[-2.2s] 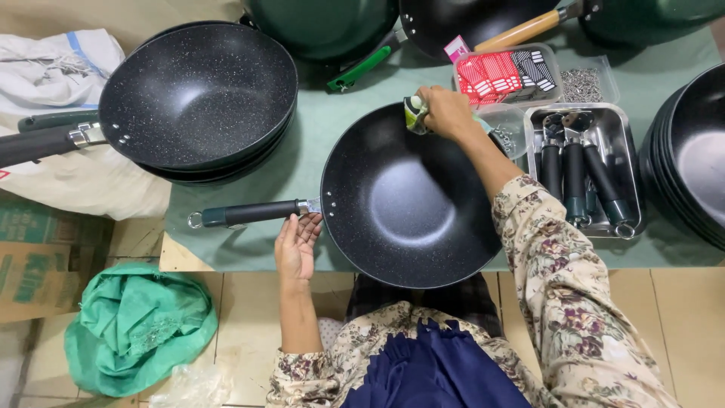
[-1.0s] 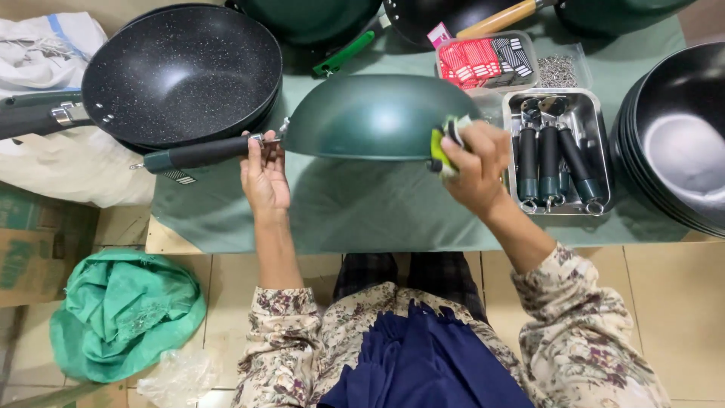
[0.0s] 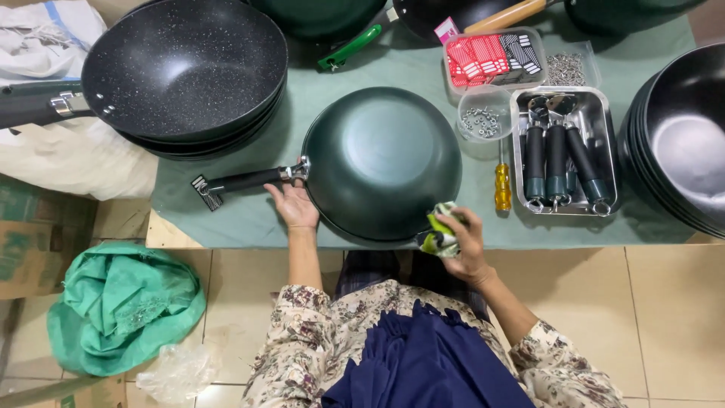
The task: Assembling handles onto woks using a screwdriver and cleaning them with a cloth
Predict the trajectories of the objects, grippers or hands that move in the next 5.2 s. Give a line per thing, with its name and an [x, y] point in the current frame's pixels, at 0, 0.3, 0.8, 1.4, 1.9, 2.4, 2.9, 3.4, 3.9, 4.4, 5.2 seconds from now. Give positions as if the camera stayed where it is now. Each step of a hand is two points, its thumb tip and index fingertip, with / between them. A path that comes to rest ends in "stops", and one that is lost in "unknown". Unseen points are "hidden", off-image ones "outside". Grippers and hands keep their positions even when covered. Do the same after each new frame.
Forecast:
green and white patterned cloth: [442, 230] [423, 171] [370, 170] [359, 135] [361, 99] [374, 87] [424, 134] [417, 197] [346, 185] [416, 153] [402, 109]
left hand: [263, 182]/[282, 165] [261, 185]/[280, 164] [259, 182]/[279, 161] [258, 180]/[279, 159] [254, 171]/[273, 155] [274, 175]/[281, 166] [277, 176]/[281, 166] [278, 177]/[282, 166] [270, 178]/[296, 160] [274, 175]/[283, 165] [278, 175]/[286, 162]
right hand: [435, 240]/[438, 215] [415, 195]/[443, 146] [321, 198]/[312, 179] [311, 155]/[307, 135] [306, 115]/[314, 111] [359, 74]/[370, 76] [422, 136]/[427, 114] [390, 211]/[398, 188] [313, 203]/[304, 194] [408, 156]/[406, 141] [391, 106]/[391, 90]

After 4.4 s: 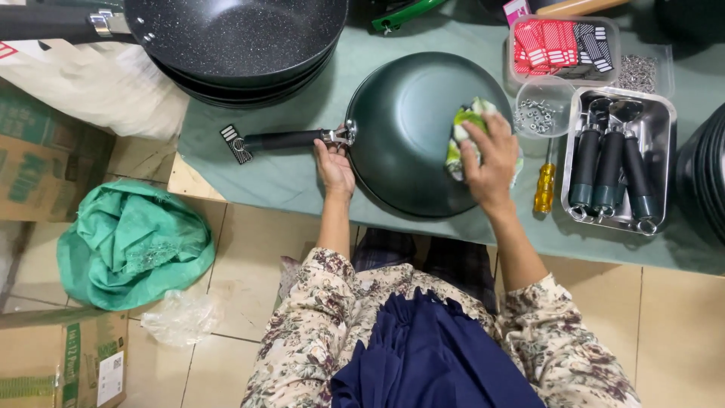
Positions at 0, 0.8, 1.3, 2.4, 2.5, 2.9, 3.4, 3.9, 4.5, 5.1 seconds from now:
green wok with black speckled interior and attached handle: [427, 134] [426, 132] [428, 131] [443, 129] [443, 128] [442, 129] [438, 129] [431, 140] [422, 141] [411, 141]
green and white patterned cloth: [473, 138] [465, 88] [422, 119] [303, 122] [273, 123] [318, 131] [325, 125] [409, 68] [432, 68] [460, 90]
left hand: [313, 138]/[322, 128] [316, 138]/[324, 126] [312, 134]/[321, 130] [250, 160]/[281, 132] [248, 164]/[279, 134] [240, 171]/[281, 133] [251, 169]/[277, 137] [292, 155]/[284, 145] [287, 153]/[286, 151] [280, 138]/[283, 145]
right hand: [464, 141]/[465, 124] [456, 83]/[456, 66] [371, 135]/[369, 114] [250, 142]/[240, 120] [220, 158]/[203, 128] [291, 151]/[274, 130] [296, 142]/[276, 128] [391, 47]/[394, 51] [423, 44]/[422, 46] [453, 83]/[455, 63]

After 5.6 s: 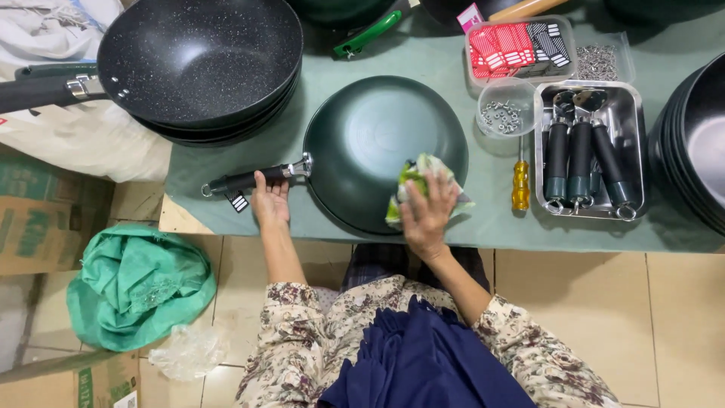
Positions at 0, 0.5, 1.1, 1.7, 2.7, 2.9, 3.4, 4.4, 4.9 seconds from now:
green wok with black speckled interior and attached handle: [385, 154] [385, 146] [383, 147] [387, 147] [378, 154] [377, 152] [384, 153] [384, 109] [392, 159]
green and white patterned cloth: [426, 190] [379, 153] [418, 144] [356, 131] [447, 142] [420, 118] [349, 92] [470, 16] [490, 147]
left hand: [256, 169]/[263, 175] [257, 171]/[263, 178] [256, 170]/[262, 178] [256, 170]/[263, 176] [235, 185]/[251, 188] [231, 188]/[246, 193] [231, 189]/[246, 188] [207, 181]/[224, 180] [224, 180]/[238, 178]
right hand: [401, 198]/[407, 179] [331, 162]/[329, 146] [405, 143]/[404, 130] [310, 152]/[308, 142] [449, 134]/[452, 113] [403, 115]/[403, 92] [285, 122]/[286, 109] outside/[483, 6] [501, 124]/[479, 116]

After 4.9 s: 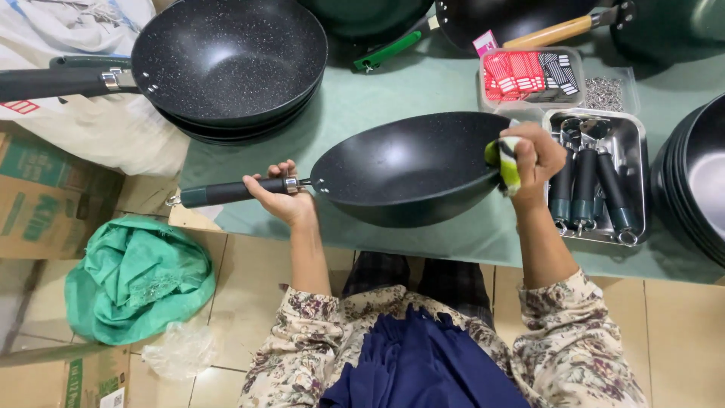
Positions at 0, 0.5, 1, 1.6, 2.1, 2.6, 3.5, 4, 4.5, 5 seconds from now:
green wok with black speckled interior and attached handle: [410, 168] [406, 185] [408, 183] [409, 176] [408, 170] [411, 171] [407, 171] [411, 173] stops
green and white patterned cloth: [506, 162] [462, 252] [393, 215] [381, 196] [426, 112] [330, 200] [482, 124] [366, 229] [239, 165] [290, 169]
left hand: [244, 177]/[257, 176] [264, 191]/[278, 184] [265, 182]/[279, 174] [268, 175]/[281, 168] [271, 170]/[283, 163] [271, 166]/[284, 159] [270, 165]/[283, 156] [271, 166]/[285, 159] [233, 182]/[245, 156] [234, 185]/[256, 160]
right hand: [519, 140]/[496, 132] [456, 242]/[455, 231] [377, 247]/[367, 230] [368, 229]/[357, 207] [419, 143]/[399, 114] [337, 231]/[316, 206] [474, 152]/[475, 114] [351, 247]/[341, 218] [260, 181]/[229, 168] [309, 182]/[300, 190]

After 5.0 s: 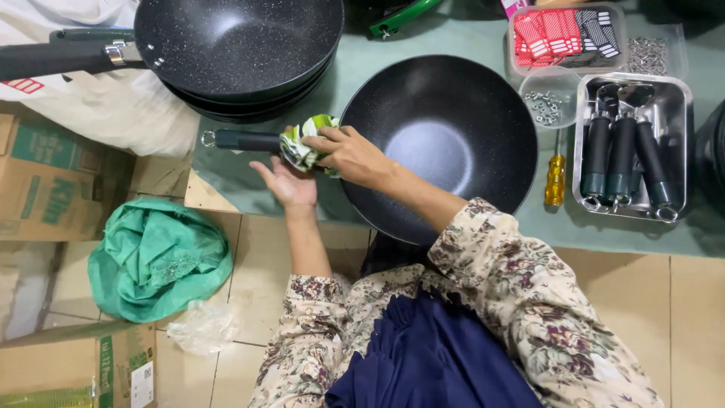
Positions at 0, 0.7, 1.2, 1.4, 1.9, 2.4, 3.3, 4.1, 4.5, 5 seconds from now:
green wok with black speckled interior and attached handle: [437, 150] [436, 151] [435, 149] [437, 150] [435, 165] [390, 98] outside [243, 18] [249, 25] [245, 20]
green and white patterned cloth: [308, 144] [583, 143] [554, 158] [519, 168] stops
left hand: [251, 161]/[272, 134] [283, 155]/[297, 137] [296, 160]/[310, 150] [297, 159]/[312, 151] [293, 192]/[307, 184] [210, 183]/[179, 163] [77, 16]/[68, 25] [89, 38]/[68, 50] [101, 46]/[59, 64] [143, 68]/[121, 72]
right hand: [329, 158]/[319, 166] [600, 164]/[603, 132] [528, 192]/[531, 168] [549, 188]/[552, 174] [513, 209]/[526, 177] [495, 145]/[498, 122] [331, 7]/outside [335, 19]/[331, 16] [342, 25]/[348, 25] [337, 34]/[339, 41]

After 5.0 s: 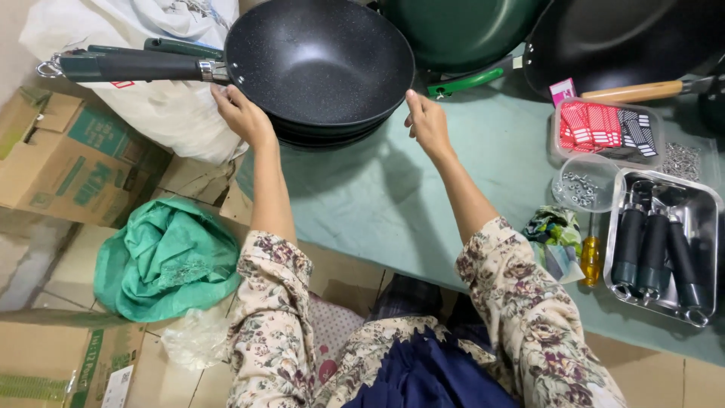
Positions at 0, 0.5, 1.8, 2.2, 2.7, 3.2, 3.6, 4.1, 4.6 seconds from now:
black wok without a handle: outside outside outside outside outside outside outside [711, 170] [614, 164]
left hand: [228, 88]/[207, 87] [442, 203]/[435, 183] [581, 248]/[597, 245] outside outside outside [720, 227]/[706, 199] [545, 213]/[543, 195] [541, 230]/[539, 248]
right hand: [410, 93]/[407, 98] [466, 202]/[463, 195] [621, 296]/[632, 285] outside outside outside outside outside outside

